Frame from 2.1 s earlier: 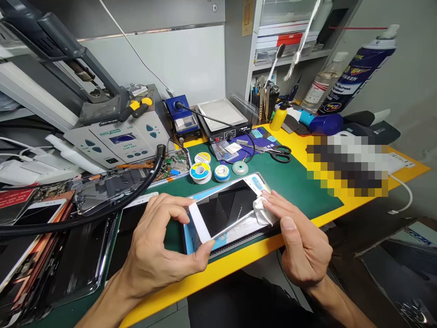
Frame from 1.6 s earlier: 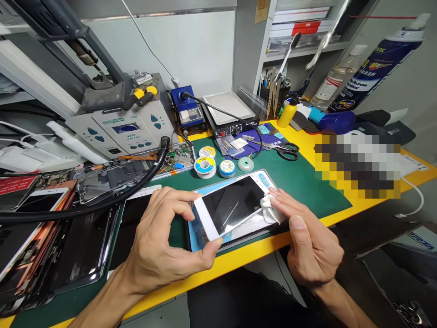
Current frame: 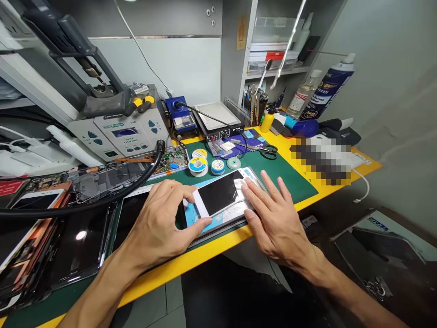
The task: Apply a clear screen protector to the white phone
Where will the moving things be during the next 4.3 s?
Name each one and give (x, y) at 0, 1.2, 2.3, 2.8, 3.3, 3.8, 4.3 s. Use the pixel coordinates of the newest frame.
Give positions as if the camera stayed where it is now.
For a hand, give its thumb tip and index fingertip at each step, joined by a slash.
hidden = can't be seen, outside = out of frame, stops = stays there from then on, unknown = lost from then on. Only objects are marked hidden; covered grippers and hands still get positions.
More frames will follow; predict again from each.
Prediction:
white smartphone: (221, 194) (219, 196) (226, 189) (218, 197) (218, 197) (220, 187) (224, 183)
white cleaning wipe: (240, 186) (238, 185) (203, 196) (234, 171) (230, 168) (195, 190) (188, 192)
left hand: (203, 215)/(193, 205) (204, 216)/(189, 207) (205, 216)/(191, 208) (205, 217)/(190, 208) (205, 217)/(190, 208) (202, 215)/(189, 199) (196, 215)/(191, 184)
right hand: (247, 212)/(240, 187) (245, 211)/(234, 190) (210, 231)/(207, 195) (240, 198)/(234, 174) (232, 198)/(231, 171) (199, 233)/(197, 192) (190, 229)/(183, 193)

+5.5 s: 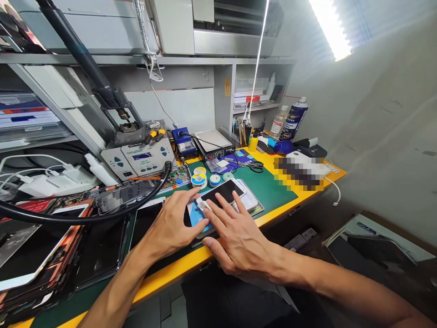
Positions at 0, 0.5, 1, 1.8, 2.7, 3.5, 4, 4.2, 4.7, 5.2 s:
white smartphone: (221, 195) (221, 194) (218, 198) (219, 197) (215, 203) (216, 202) (211, 200) (211, 202) stops
white cleaning wipe: (201, 204) (203, 203) (233, 187) (204, 207) (229, 182) (231, 185) (203, 194) (208, 192) (206, 197) (217, 192)
right hand: (206, 241)/(202, 209) (205, 234)/(203, 206) (238, 209)/(232, 190) (204, 243)/(204, 209) (235, 204)/(229, 185) (236, 208)/(229, 189) (204, 220)/(202, 196) (211, 213)/(207, 193) (209, 222)/(204, 198) (219, 217)/(215, 196)

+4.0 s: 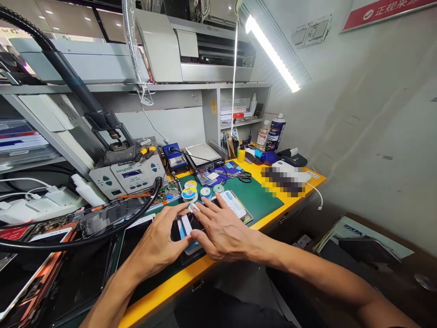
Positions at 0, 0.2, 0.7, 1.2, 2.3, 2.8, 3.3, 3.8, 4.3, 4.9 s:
white cleaning wipe: (193, 208) (197, 205) (195, 211) (206, 205) (225, 201) (262, 200) (269, 207) (267, 201) (265, 198) (263, 198)
left hand: (191, 232)/(189, 205) (193, 232)/(189, 205) (194, 232)/(188, 205) (196, 233)/(188, 204) (196, 234)/(187, 206) (193, 235)/(188, 206) (194, 235)/(190, 207) (194, 236)/(190, 207) (196, 235)/(189, 207) (192, 237)/(183, 215)
right hand: (193, 234)/(192, 210) (201, 227)/(196, 207) (198, 236)/(193, 212) (209, 230)/(205, 209) (232, 223)/(223, 205) (275, 191)/(264, 195) (275, 216)/(268, 204) (268, 200)/(265, 199) (266, 205)/(265, 194) (262, 204)/(264, 195)

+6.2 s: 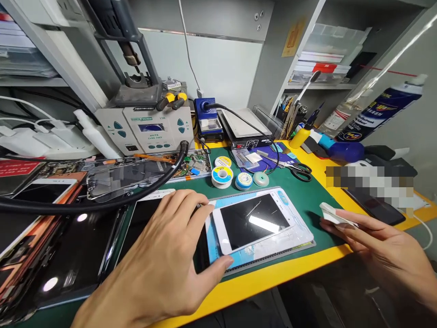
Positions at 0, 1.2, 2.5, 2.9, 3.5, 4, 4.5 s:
white smartphone: (254, 220) (254, 220) (255, 218) (252, 212) (263, 164) (276, 169) (280, 183)
white cleaning wipe: (334, 216) (328, 218) (278, 189) (274, 186) (287, 165) (302, 142) (309, 146)
left hand: (225, 254)/(218, 214) (222, 245)/(226, 209) (232, 251)/(226, 209) (230, 243)/(221, 203) (244, 194)/(223, 157) (266, 207)/(224, 148) (260, 227)/(223, 157)
right hand: (336, 221)/(333, 211) (340, 229)/(326, 216) (293, 237)/(275, 187) (292, 237)/(271, 185) (311, 180)/(288, 145) (324, 186)/(295, 149) (339, 204)/(304, 155)

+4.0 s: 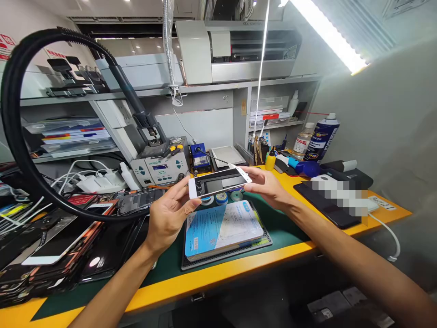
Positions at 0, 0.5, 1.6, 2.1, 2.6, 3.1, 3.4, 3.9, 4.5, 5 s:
white smartphone: (219, 182) (220, 189) (216, 196) (216, 197) (219, 196) (219, 193) (219, 193) (221, 192) stops
left hand: (200, 198)/(191, 174) (201, 211)/(189, 178) (198, 217)/(187, 183) (200, 218)/(185, 181) (200, 214)/(184, 181) (200, 210)/(183, 180) (199, 209)/(182, 179) (199, 208)/(185, 179) (197, 207)/(188, 181) (192, 207)/(189, 181)
right hand: (243, 189)/(235, 170) (247, 197)/(237, 173) (248, 205)/(236, 175) (247, 208)/(235, 174) (247, 207)/(237, 172) (245, 206)/(240, 170) (245, 207)/(241, 170) (246, 209)/(244, 170) (246, 202)/(241, 173) (247, 197)/(240, 173)

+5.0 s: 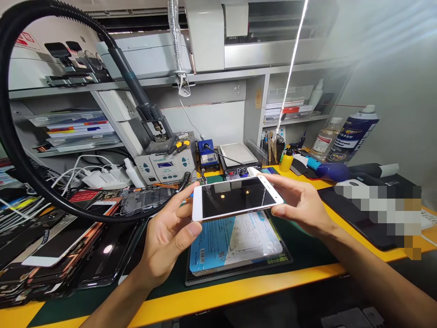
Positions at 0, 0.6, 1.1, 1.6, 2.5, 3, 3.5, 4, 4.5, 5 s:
white smartphone: (237, 198) (236, 198) (236, 198) (236, 199) (234, 200) (233, 203) stops
white cleaning wipe: (253, 171) (253, 171) (252, 171) (251, 173) (247, 175) (245, 177) (244, 177) (245, 177) (247, 175) (248, 174)
left hand: (199, 220)/(196, 184) (199, 221)/(194, 183) (198, 221)/(193, 183) (197, 224)/(194, 184) (197, 230)/(195, 187) (198, 234)/(195, 186) (199, 236)/(194, 186) (200, 240)/(195, 185) (202, 241)/(195, 186) (200, 237)/(192, 184)
right hand: (268, 209)/(257, 177) (270, 210)/(258, 177) (269, 211)/(257, 177) (269, 211)/(255, 178) (270, 213)/(252, 181) (268, 216)/(251, 181) (268, 219)/(249, 182) (267, 219)/(250, 181) (267, 221)/(250, 180) (264, 219)/(252, 178)

